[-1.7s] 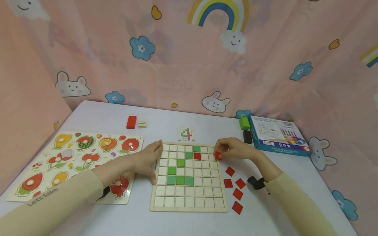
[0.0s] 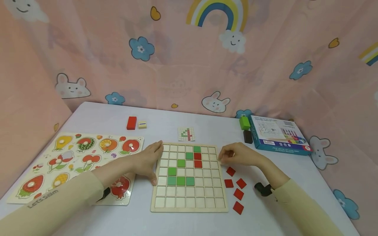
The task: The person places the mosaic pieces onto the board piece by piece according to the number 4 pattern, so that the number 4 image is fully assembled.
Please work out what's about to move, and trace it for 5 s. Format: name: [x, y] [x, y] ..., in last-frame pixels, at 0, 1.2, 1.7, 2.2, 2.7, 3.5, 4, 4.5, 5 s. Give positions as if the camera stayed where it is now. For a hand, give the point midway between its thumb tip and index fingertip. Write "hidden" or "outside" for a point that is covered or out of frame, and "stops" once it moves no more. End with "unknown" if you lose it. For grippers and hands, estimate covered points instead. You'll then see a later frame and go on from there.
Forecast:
red square mosaic tile: [230, 172] [220, 163] [201, 168] [199, 172] stops
red square mosaic tile: [229, 184] [229, 184] [229, 184] [229, 184] [229, 184] [229, 184] [228, 176] [218, 168] [202, 178]
right hand: [222, 163] [222, 163] [201, 167] [199, 171] [205, 171] [228, 182] [230, 177] [216, 168] [202, 178]

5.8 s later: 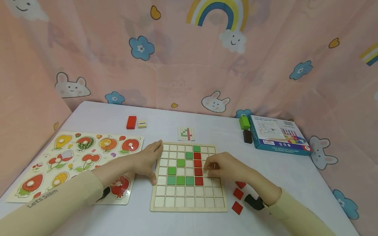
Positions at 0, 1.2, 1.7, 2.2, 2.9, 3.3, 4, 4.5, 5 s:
red square mosaic tile: [240, 184] [240, 180] [224, 174] [203, 187] [200, 192] stops
red square mosaic tile: [238, 194] [238, 194] [238, 194] [238, 194] [238, 194] [238, 194] [238, 194] [238, 188] [215, 183]
right hand: [207, 175] [240, 181] [224, 174] [203, 185] [200, 189] [215, 178] [238, 194] [238, 189] [215, 183]

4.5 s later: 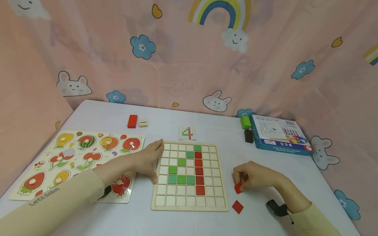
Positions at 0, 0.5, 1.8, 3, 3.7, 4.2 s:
red square mosaic tile: [239, 188] [216, 182] [201, 201] stops
red square mosaic tile: [237, 206] [237, 206] [237, 206] [233, 197] [215, 179] hidden
right hand: [239, 188] [216, 183] [213, 188] [234, 198] [215, 179] unknown

